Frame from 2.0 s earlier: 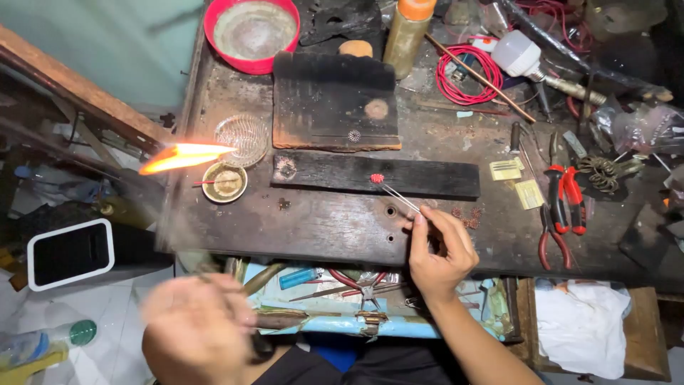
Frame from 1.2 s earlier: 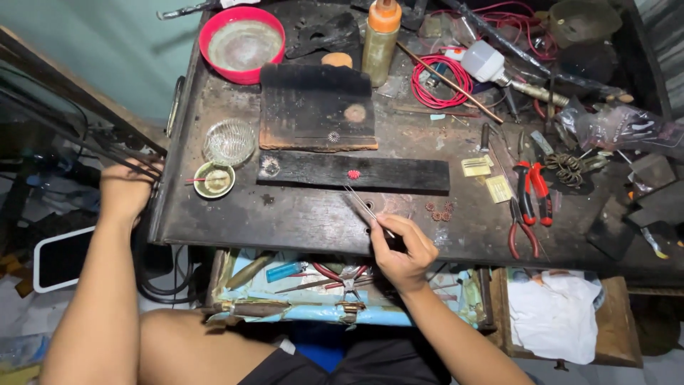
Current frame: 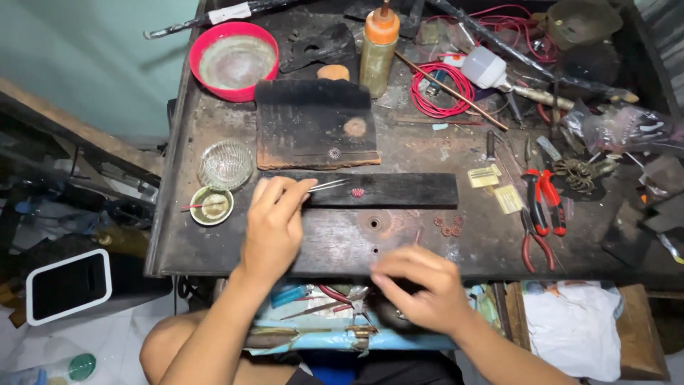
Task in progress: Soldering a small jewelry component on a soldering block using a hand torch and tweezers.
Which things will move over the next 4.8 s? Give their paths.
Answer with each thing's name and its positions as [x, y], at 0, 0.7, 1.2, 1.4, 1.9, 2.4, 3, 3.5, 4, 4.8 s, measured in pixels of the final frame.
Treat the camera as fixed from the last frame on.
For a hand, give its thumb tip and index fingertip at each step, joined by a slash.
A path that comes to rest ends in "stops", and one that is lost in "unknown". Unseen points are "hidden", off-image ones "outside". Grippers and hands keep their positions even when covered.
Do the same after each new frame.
metal tweezers: [318, 188] [321, 183] [323, 185] [319, 189] [339, 210] [381, 229] [410, 245] [414, 256] [406, 254] [403, 255]
small beaded jewelry piece: [358, 192] [358, 192] [356, 193] [352, 193] [348, 181] [373, 196] [394, 213] [386, 224] stops
left hand: [298, 194]/[312, 182] [309, 182]/[316, 180] [308, 183]/[316, 184] [305, 191]/[315, 188] [337, 229]/[336, 226] [390, 248]/[389, 254] [424, 264]/[424, 282] [427, 270]/[426, 291] [422, 269]/[419, 286] [418, 272]/[415, 292]
right hand: [374, 277]/[372, 273] [381, 284]/[383, 283] [380, 285]/[381, 284] [377, 286]/[378, 285] [374, 261]/[370, 253] [393, 247]/[389, 236] [428, 258]/[424, 258] [426, 267]/[428, 267] [420, 263]/[422, 264] [418, 265]/[419, 265]

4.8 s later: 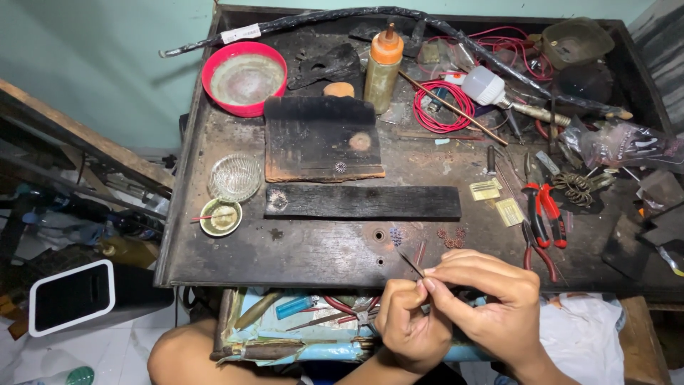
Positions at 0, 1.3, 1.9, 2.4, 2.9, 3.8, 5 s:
metal tweezers: [414, 266] [332, 200] stops
small beaded jewelry piece: [395, 236] [360, 202] stops
left hand: [429, 283]/[426, 303] [318, 199]/[326, 199] [320, 202]/[325, 203] [317, 204]/[323, 204] [314, 200]/[324, 199] [320, 200]/[327, 201] [321, 199]/[327, 199]
right hand: [428, 276]/[430, 277] [388, 277]/[394, 287] [387, 277]/[395, 287] [386, 277]/[394, 287] [387, 278]/[393, 287] [387, 279]/[393, 286] [390, 274]/[391, 278]

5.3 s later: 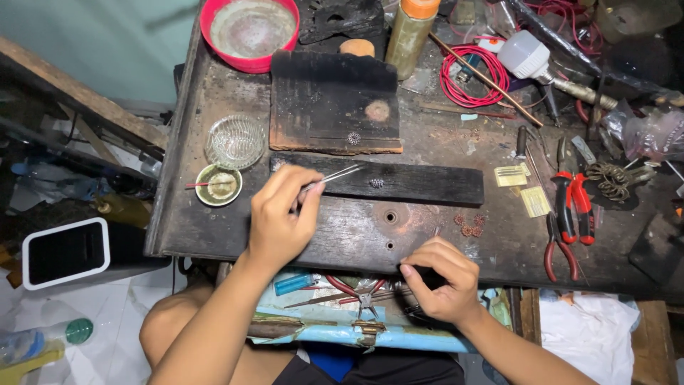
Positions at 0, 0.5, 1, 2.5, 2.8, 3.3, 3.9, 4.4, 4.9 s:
metal tweezers: [329, 178] [307, 229] [312, 230] [314, 255] [321, 275] [350, 260] [347, 259] [356, 256] [353, 256]
left hand: [319, 184]/[322, 181] [303, 234]/[302, 232] [306, 236]/[305, 235] [303, 267]/[302, 262] [324, 291]/[328, 309] [348, 272]/[358, 289] [343, 274]/[353, 289] [354, 268]/[364, 288] [350, 268]/[360, 288]

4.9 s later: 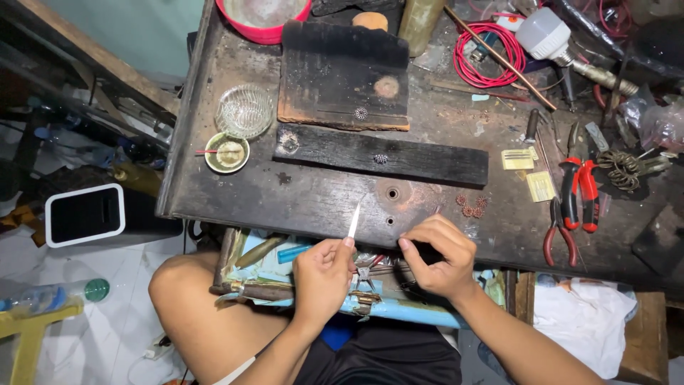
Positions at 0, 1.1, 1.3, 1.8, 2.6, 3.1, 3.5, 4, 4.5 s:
metal tweezers: [353, 227] [345, 225] [355, 226] [337, 220] [333, 212] [318, 215] [326, 213] stops
left hand: [350, 238]/[358, 258] [341, 239]/[349, 257] [351, 238]/[359, 256] [326, 244]/[331, 239] [341, 214]/[335, 208] [325, 218]/[325, 212] [336, 214]/[336, 210] stops

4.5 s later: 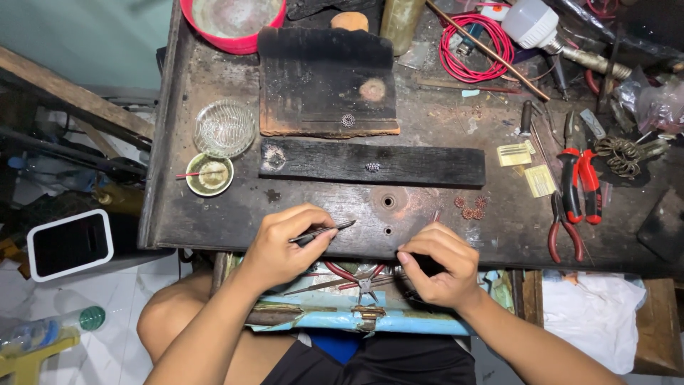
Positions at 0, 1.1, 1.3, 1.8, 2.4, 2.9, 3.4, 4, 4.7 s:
metal tweezers: [325, 231] [328, 183] [333, 176] [333, 179] [336, 180] [337, 180] [336, 180] [335, 181] [364, 210]
left hand: [332, 231]/[334, 228] [346, 180]/[340, 179] [347, 170]/[343, 169] [350, 175]/[344, 173] [354, 176]/[348, 171] [355, 176]/[349, 172] [355, 176]/[348, 172] [353, 175]/[348, 173] [361, 215]/[358, 224]
right hand: [398, 248]/[400, 254] [380, 260]/[380, 249] [357, 251]/[364, 208] [336, 248]/[351, 192] [335, 247]/[351, 192] [336, 246]/[352, 191] [336, 246]/[352, 191] [336, 247]/[352, 192] [365, 288]/[369, 273]

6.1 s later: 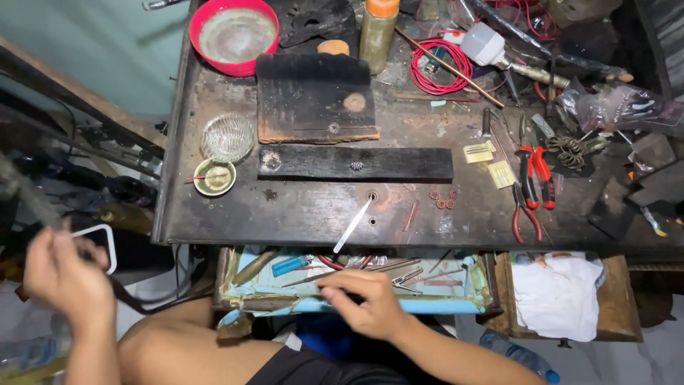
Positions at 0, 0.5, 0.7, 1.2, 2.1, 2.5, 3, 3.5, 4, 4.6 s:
gas hand torch: [43, 212] [288, 246] [364, 239] [396, 260] [369, 246] [333, 236] [324, 233] [334, 232] stops
metal tweezers: [354, 224] [354, 224] [354, 224] [354, 224] [354, 224] [354, 224] [354, 224] [395, 212] [393, 179] [391, 183]
blue lighter: [290, 265] [290, 265] [296, 260] [327, 247] [322, 271] [287, 275] stops
left hand: [64, 233]/[71, 223] [267, 286]/[285, 280] [295, 270]/[286, 259] [330, 260]/[337, 258] [340, 273]/[315, 280] [329, 281]/[327, 266] [322, 281]/[320, 266] [329, 276]/[325, 265] stops
right hand: [326, 290]/[319, 285] [298, 304]/[289, 278] [358, 299]/[352, 286] [369, 329]/[408, 283] [346, 319]/[375, 268] [327, 320]/[342, 259] [341, 257]/[339, 227] [398, 234]/[400, 225] [407, 190]/[407, 184] [402, 193]/[404, 190]

